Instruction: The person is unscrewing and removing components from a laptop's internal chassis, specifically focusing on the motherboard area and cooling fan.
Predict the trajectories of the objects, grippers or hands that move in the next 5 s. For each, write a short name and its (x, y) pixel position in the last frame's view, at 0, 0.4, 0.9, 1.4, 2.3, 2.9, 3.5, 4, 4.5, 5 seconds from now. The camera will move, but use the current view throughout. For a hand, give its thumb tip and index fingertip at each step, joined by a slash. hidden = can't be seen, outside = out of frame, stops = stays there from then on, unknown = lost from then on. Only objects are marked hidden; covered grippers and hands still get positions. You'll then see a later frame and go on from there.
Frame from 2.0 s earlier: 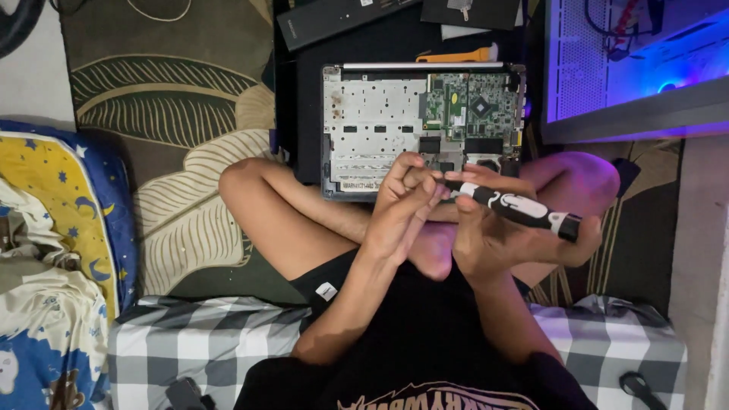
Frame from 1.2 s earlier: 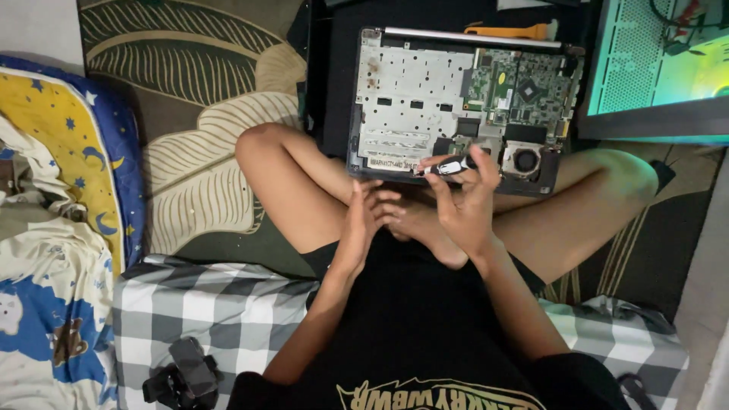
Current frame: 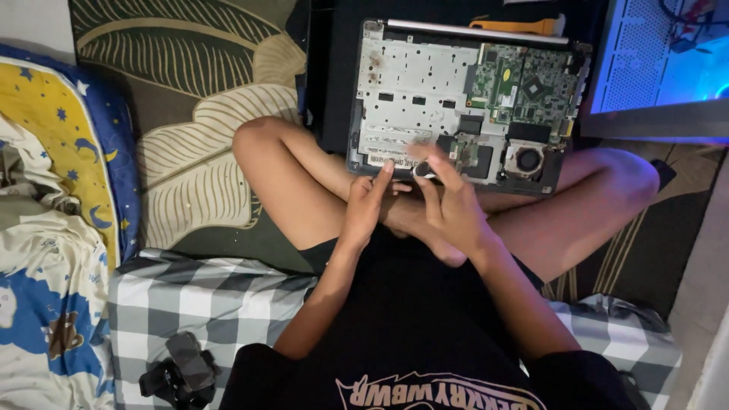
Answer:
black and white screwdriver: (424, 169) (412, 173) (417, 178) (419, 178) (418, 178) (419, 177) outside outside outside (549, 72)
small silver heatsink plate: outside outside outside outside outside outside outside outside (542, 8) (534, 87)
left hand: (391, 164)/(403, 178) (397, 153)/(392, 187) (393, 157)/(383, 191) (394, 155)/(390, 190) (391, 160)/(402, 188) (396, 156)/(413, 183) (385, 169)/(408, 182) (384, 169)/(406, 183) (386, 170)/(411, 184) (387, 166)/(416, 186)
right hand: (411, 173)/(426, 149) (407, 175)/(405, 153) (396, 180)/(418, 175) (395, 184)/(412, 173) (411, 187)/(420, 170) (423, 174)/(426, 159) (572, 13)/outside outside (545, 10)/(555, 4) (531, 92)/(546, 84)

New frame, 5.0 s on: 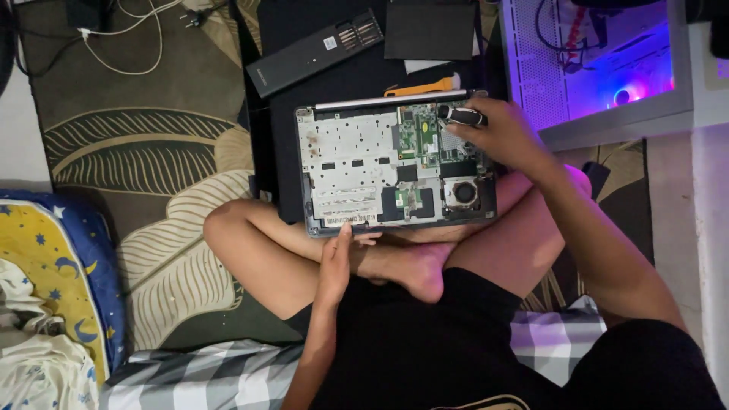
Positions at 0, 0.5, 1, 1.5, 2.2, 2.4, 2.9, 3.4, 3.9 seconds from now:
black and white screwdriver: (461, 115) (459, 117) (457, 122) (455, 122) (456, 123) (460, 97) (370, 63) (343, 73) (469, 178)
left hand: (345, 222)/(377, 233) (345, 223)/(376, 234) (346, 223)/(377, 235) (346, 222)/(378, 234) (346, 222)/(377, 235) (343, 226)/(370, 234) (347, 226)/(377, 239) (349, 227)/(376, 241) (394, 256)/(403, 246)
right hand: (452, 134)/(463, 125) (449, 130)/(460, 121) (444, 141)/(452, 122) (453, 140)/(453, 122) (451, 142)/(451, 117) (453, 114)/(461, 102) (362, 74)/(359, 52) (337, 85)/(334, 62) (472, 176)/(457, 173)

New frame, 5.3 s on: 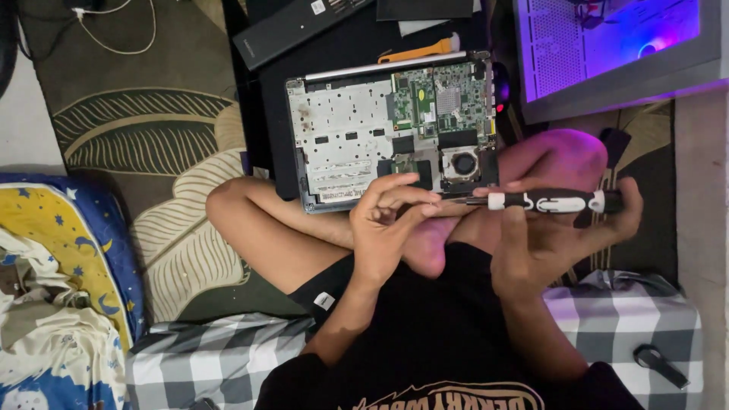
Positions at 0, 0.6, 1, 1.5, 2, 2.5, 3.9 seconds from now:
black and white screwdriver: (544, 202) (514, 213) (516, 208) (512, 202) (553, 150) (517, 110) (487, 113)
left hand: (430, 210)/(412, 177) (427, 209)/(408, 180) (428, 209)/(410, 181) (430, 203)/(415, 177) (443, 165)/(439, 136) (455, 140)/(462, 105) (451, 143)/(458, 107)
right hand: (522, 210)/(624, 182) (486, 213)/(576, 193) (492, 214)/(584, 195) (474, 208)/(571, 187) (520, 147)/(627, 138) (490, 119)/(565, 90) (468, 128)/(505, 98)

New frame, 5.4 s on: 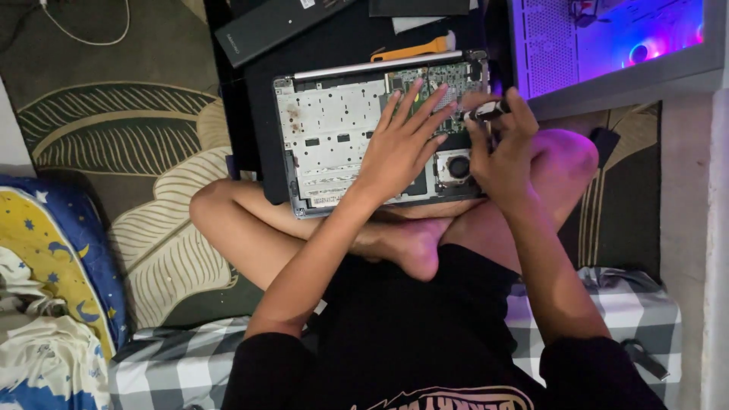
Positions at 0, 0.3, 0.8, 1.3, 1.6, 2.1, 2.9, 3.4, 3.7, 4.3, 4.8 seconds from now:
black and white screwdriver: (486, 110) (485, 112) (481, 111) (483, 112) (483, 111) (478, 114) (479, 115) (482, 104) (373, 0) outside (492, 85)
left hand: (447, 134)/(458, 102) (446, 135)/(457, 103) (445, 134)/(456, 103) (445, 135)/(455, 104) (446, 133)/(456, 104) (445, 134)/(455, 105) (443, 135)/(453, 104) (445, 133)/(454, 103) (433, 150)/(439, 117) (429, 145)/(441, 99) (429, 128)/(430, 109)
right hand: (467, 127)/(518, 94) (462, 127)/(512, 93) (470, 127)/(505, 99) (471, 126)/(504, 101) (463, 126)/(514, 93) (465, 128)/(490, 103) (470, 125)/(501, 106) (467, 109)/(514, 99) (348, 34)/outside outside (472, 98)/(544, 75)

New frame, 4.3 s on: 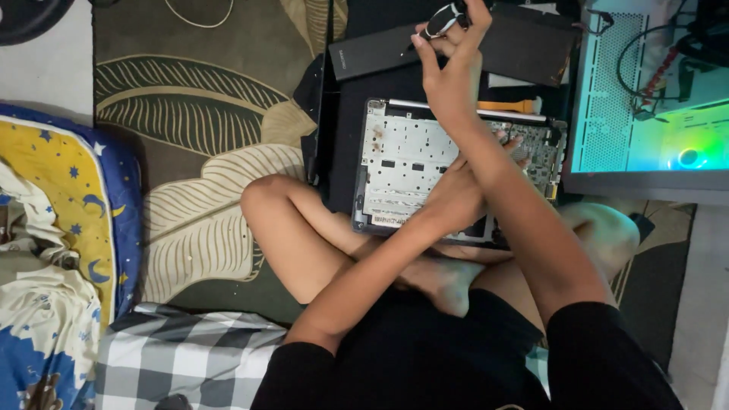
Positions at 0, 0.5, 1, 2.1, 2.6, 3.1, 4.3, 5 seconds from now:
black and white screwdriver: (442, 20) (579, 157) (568, 168) (566, 166) (572, 167) (579, 139) (548, 129) (546, 128)
left hand: (503, 195)/(527, 158) (512, 180)/(517, 164) (510, 171)/(518, 166) (507, 172)/(519, 170) (518, 178)/(527, 162) (520, 204)/(523, 167) (518, 202)/(523, 167) (519, 200)/(518, 171)
right hand: (421, 40)/outside (555, 164)/(634, 162) (544, 173)/(619, 165) (544, 169)/(612, 157) (553, 171)/(623, 163) (545, 149)/(623, 132) (530, 139)/(576, 114) (516, 140)/(569, 113)

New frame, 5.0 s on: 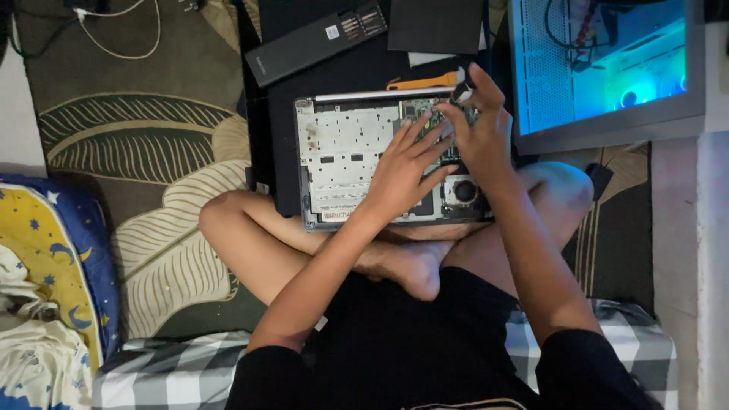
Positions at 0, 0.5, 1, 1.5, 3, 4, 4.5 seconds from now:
left hand: (455, 168)/(450, 139) (455, 162)/(453, 137) (455, 160)/(452, 138) (454, 159)/(451, 140) (451, 160)/(453, 138) (451, 161)/(453, 139) (437, 118)/(440, 121)
right hand: (441, 109)/(476, 72) (445, 107)/(485, 69) (448, 111)/(471, 75) (445, 112)/(491, 75) (455, 114)/(487, 84) (454, 115)/(483, 85) (463, 107)/(501, 76)

